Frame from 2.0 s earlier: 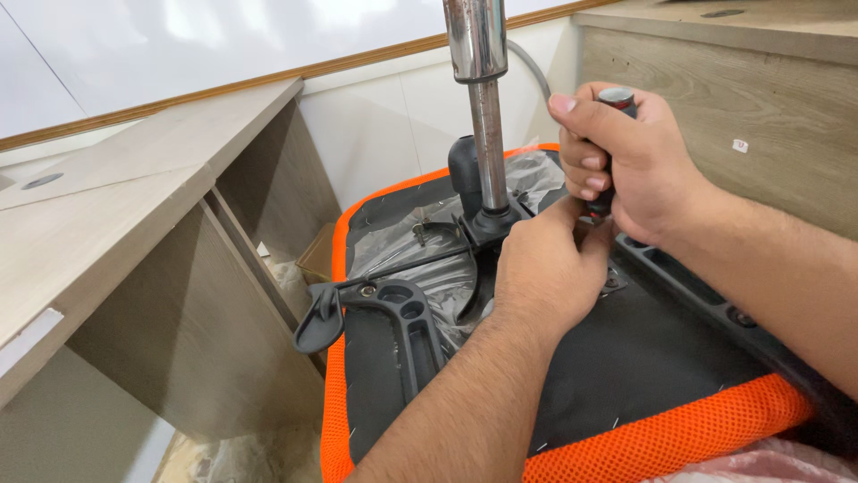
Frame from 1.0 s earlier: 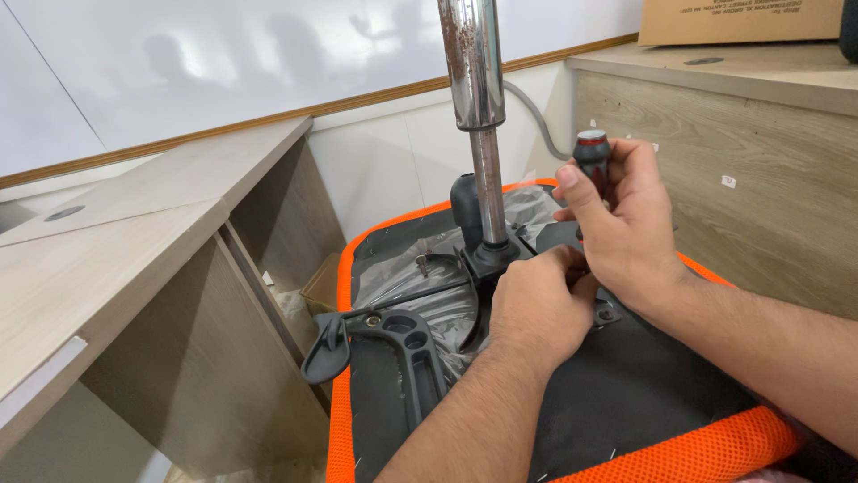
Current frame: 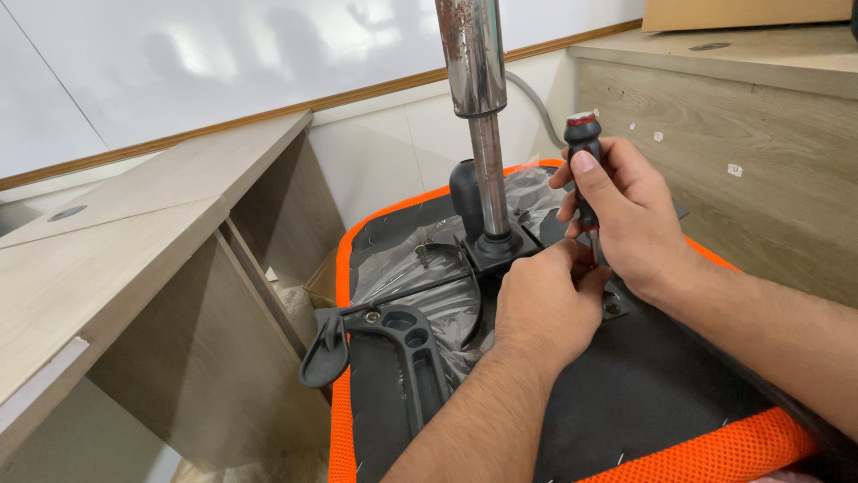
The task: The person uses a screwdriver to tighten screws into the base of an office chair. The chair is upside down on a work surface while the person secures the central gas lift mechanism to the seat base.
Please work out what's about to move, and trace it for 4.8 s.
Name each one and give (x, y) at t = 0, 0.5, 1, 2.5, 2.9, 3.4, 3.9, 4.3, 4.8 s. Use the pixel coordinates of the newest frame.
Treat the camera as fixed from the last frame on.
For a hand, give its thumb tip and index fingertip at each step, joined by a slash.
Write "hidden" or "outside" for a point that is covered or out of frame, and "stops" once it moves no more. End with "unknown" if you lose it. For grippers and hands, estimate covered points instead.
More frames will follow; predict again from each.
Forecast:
black and red screwdriver: (589, 213) (585, 217) (608, 212) (587, 219) (588, 216) (591, 214) (596, 209) stops
right hand: (585, 159)/(570, 163) (580, 165)/(568, 169) (624, 131)/(591, 173) (556, 185)/(568, 173) (558, 182)/(574, 166) (557, 175)/(577, 158) (563, 170)/(579, 156) (563, 168)/(582, 149) (563, 172)/(581, 149)

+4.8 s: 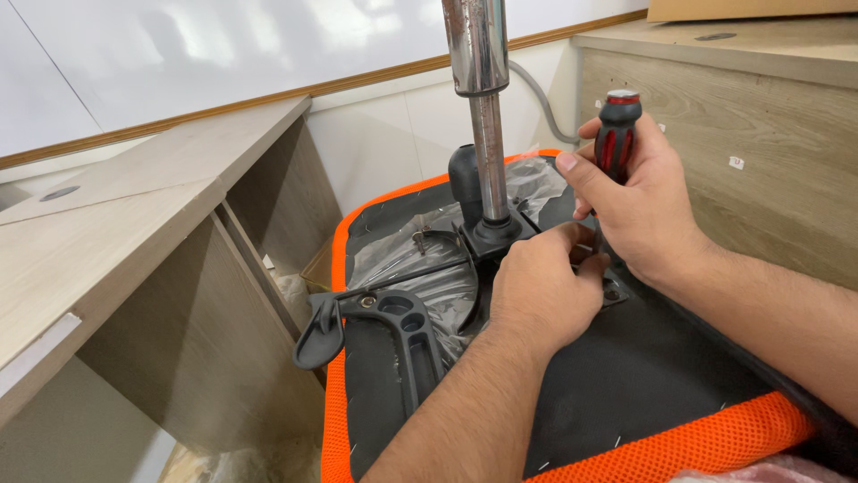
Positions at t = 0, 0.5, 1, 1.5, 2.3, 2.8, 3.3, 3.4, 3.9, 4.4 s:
black and red screwdriver: (605, 196) (596, 196) (596, 196) (578, 200) (592, 195) stops
left hand: (605, 259)/(598, 244) (600, 255)/(588, 248) (596, 252)/(589, 241) (597, 254)/(582, 250) (597, 253)/(587, 234) (599, 254)/(585, 234) (596, 248)/(584, 231) (597, 250)/(583, 232) (596, 249)/(588, 237) (593, 252)/(586, 238)
right hand: (566, 159)/(585, 136) (558, 167)/(580, 142) (555, 171)/(574, 145) (557, 170)/(576, 139) (607, 130)/(576, 134) (588, 141)/(590, 128) (575, 152)/(600, 123) (578, 143)/(598, 125) (595, 127)/(585, 130) (605, 132)/(578, 137)

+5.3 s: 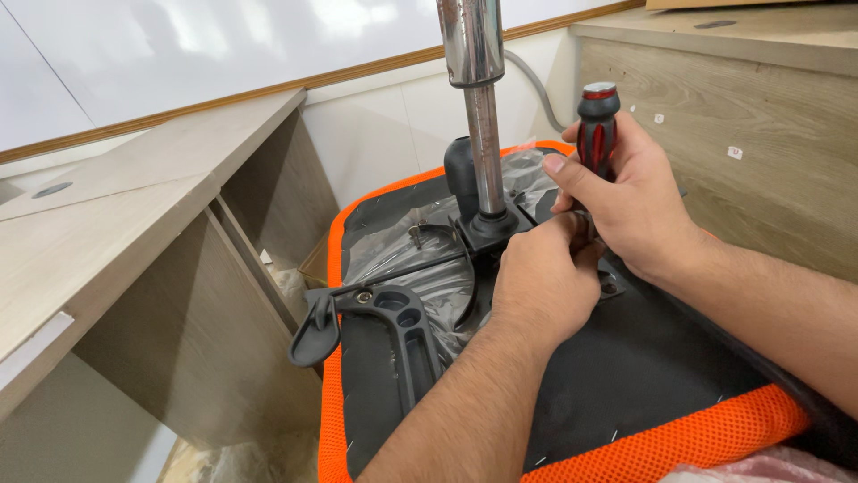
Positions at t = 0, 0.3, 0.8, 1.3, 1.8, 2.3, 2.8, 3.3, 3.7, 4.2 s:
black and red screwdriver: (590, 190) (591, 189) (594, 193) (571, 198) (589, 194) (592, 192) (595, 190) (588, 192) stops
left hand: (599, 246)/(592, 241) (599, 247)/(591, 240) (597, 258)/(593, 248) (592, 258)/(577, 258) (595, 255)/(587, 246) (596, 249)/(590, 238) (599, 254)/(589, 240) (597, 244)/(584, 236) (596, 242)/(579, 233) (595, 239)/(580, 212)
right hand: (552, 163)/(568, 141) (550, 165)/(566, 144) (565, 156)/(597, 117) (558, 158)/(581, 129) (579, 135)/(581, 128) (592, 128)/(597, 115) (601, 121)/(589, 120) (596, 131)/(576, 137) (581, 138)/(587, 122) (619, 122)/(572, 145)

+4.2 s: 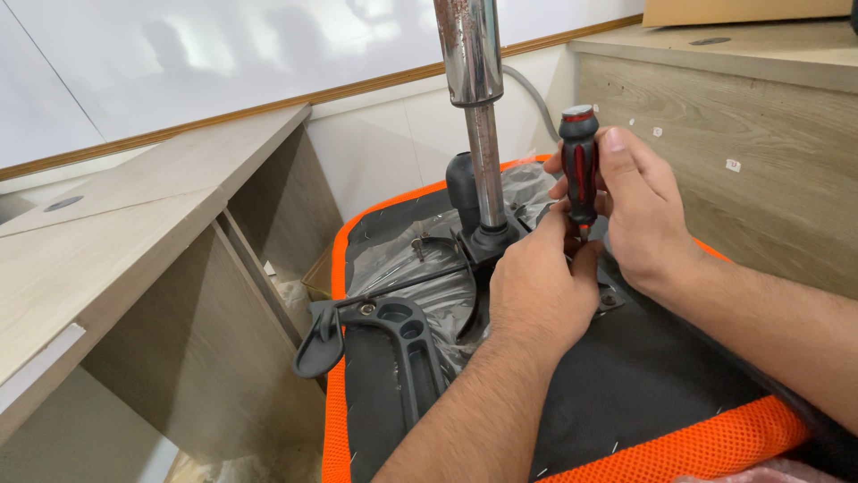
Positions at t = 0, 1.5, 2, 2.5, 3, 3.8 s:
left hand: (593, 251)/(578, 224) (600, 241)/(582, 255) (590, 244)/(574, 250) (589, 262)/(565, 259) (580, 249)/(570, 244) (581, 256)/(569, 250)
right hand: (613, 137)/(569, 159) (581, 151)/(575, 132) (559, 160)/(556, 136) (569, 162)/(562, 147) (585, 151)/(565, 156) (587, 153)/(565, 167)

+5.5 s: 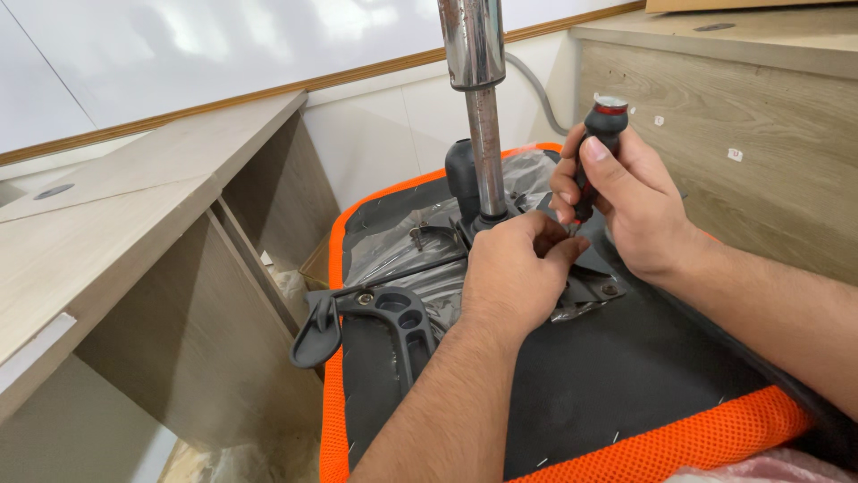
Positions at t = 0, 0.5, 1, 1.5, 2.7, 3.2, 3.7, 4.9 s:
right hand: (595, 143)/(571, 155) (595, 140)/(565, 155) (593, 141)/(565, 159) (595, 138)/(572, 151) (589, 139)/(562, 154) (584, 144)/(565, 153) stops

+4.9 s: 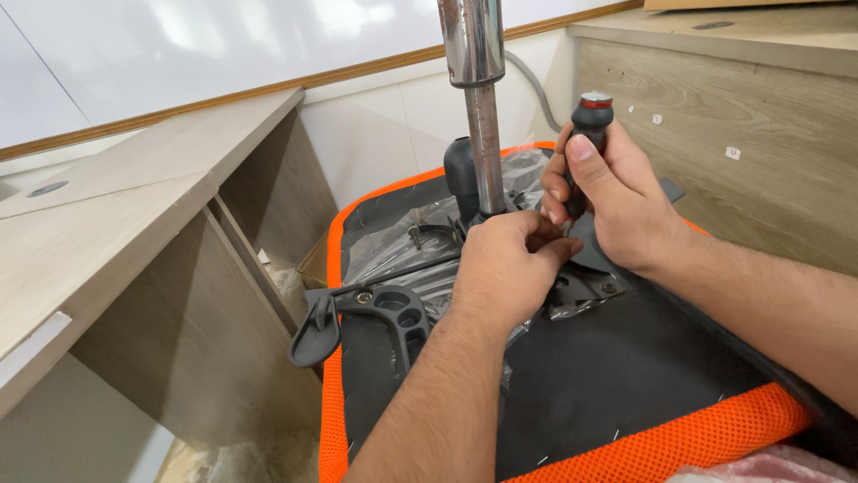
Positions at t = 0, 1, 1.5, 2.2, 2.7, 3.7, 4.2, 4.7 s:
black and red screwdriver: (576, 199) (603, 183) (599, 199) (594, 186) (587, 188) (588, 189) (594, 182) (589, 189)
left hand: (577, 246)/(563, 236) (527, 245)/(528, 237) (534, 266)/(540, 258) (549, 252)/(550, 240) (560, 256)/(562, 246) (566, 259)/(568, 247) (554, 240)/(551, 230) (568, 257)/(566, 242)
right hand: (579, 140)/(563, 155) (612, 113)/(604, 126) (600, 147)/(596, 159) (600, 123)/(593, 136) (595, 123)/(583, 136) (595, 125)/(582, 136) (609, 119)/(594, 129) (590, 126)/(587, 135)

